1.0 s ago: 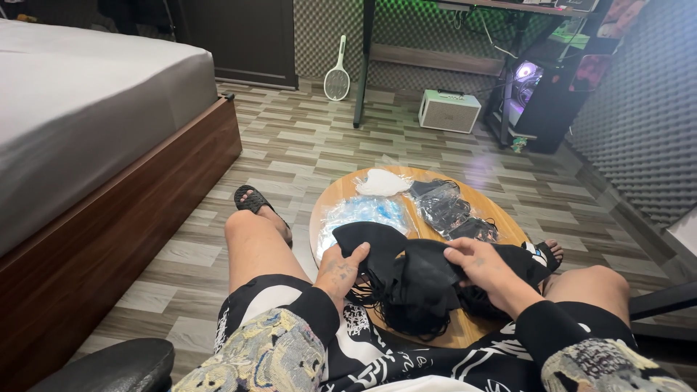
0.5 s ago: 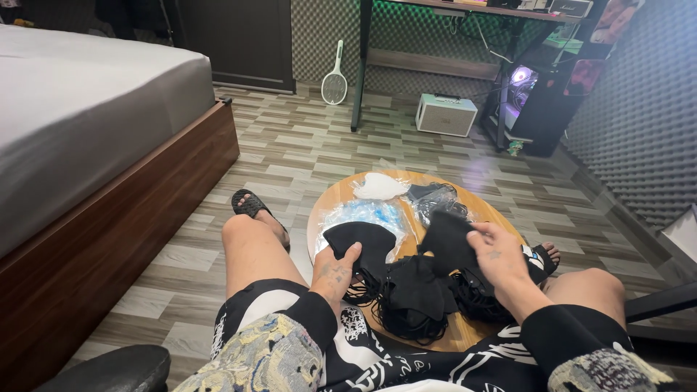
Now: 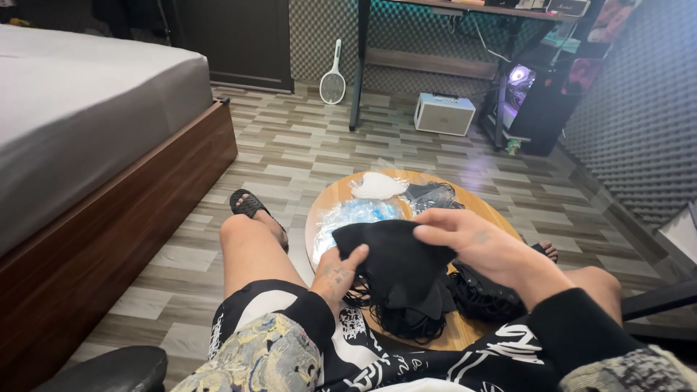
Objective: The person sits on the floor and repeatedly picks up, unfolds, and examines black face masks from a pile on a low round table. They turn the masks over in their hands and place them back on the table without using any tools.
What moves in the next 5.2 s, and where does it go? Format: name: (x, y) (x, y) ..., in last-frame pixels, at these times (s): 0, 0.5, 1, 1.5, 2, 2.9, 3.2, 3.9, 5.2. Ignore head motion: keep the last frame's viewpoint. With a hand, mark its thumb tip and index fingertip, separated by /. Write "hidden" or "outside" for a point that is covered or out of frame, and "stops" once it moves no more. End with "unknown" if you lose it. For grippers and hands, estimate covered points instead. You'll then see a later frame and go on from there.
stack of black face masks: (362, 248) (388, 267) (389, 267) (397, 267) (402, 272) (462, 259) (465, 274) (454, 282) (415, 276)
clear plastic bag: hidden hidden hidden hidden hidden hidden hidden (353, 239) (370, 269)
left hand: (367, 241)/(357, 246) (402, 252)/(397, 261) (399, 241)/(402, 262) (372, 223)/(380, 220) (375, 229)/(385, 229) (335, 258)/(324, 250) (350, 266)/(339, 247) (355, 260)/(356, 250) (363, 222)/(362, 223)
right hand: (413, 230)/(403, 228) (408, 238)/(415, 235) (404, 233)/(407, 228) (414, 239)/(406, 238) (412, 246)/(406, 244) (459, 235)/(473, 244) (460, 244)/(472, 253) (455, 255)/(463, 265) (410, 248)/(431, 258)

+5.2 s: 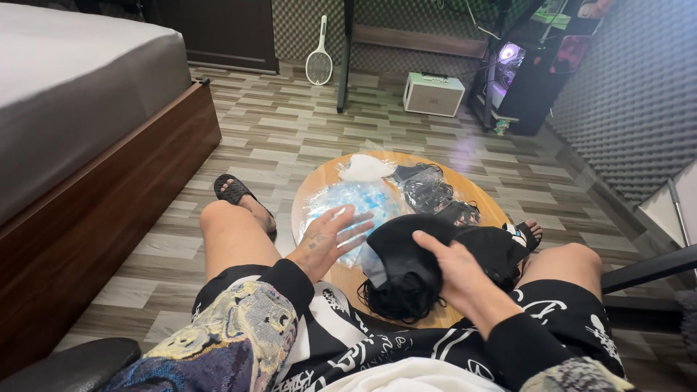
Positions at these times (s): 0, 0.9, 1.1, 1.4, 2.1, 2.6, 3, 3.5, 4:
stack of black face masks: (407, 258) (441, 210) (433, 214) (420, 231) (402, 263) (417, 240) (410, 243) (404, 239) (405, 245)
clear plastic bag: (362, 253) (394, 262) (397, 269) (401, 274) (402, 274) (412, 240) (416, 242) (416, 236) (418, 244)
left hand: (354, 205)/(353, 206) (380, 230)/(374, 224) (389, 235)/(386, 229) (407, 241)/(401, 230) (424, 238)/(415, 220) (409, 219)/(391, 216) (415, 225)/(396, 215) (424, 209)/(402, 213) (416, 227)/(397, 220)
right hand: (402, 230)/(423, 240) (419, 193)/(422, 194) (422, 201)/(424, 204) (415, 228)/(420, 225) (427, 258)/(416, 248) (436, 230)/(438, 227) (435, 225)/(432, 229) (424, 222)/(418, 237) (439, 230)/(432, 243)

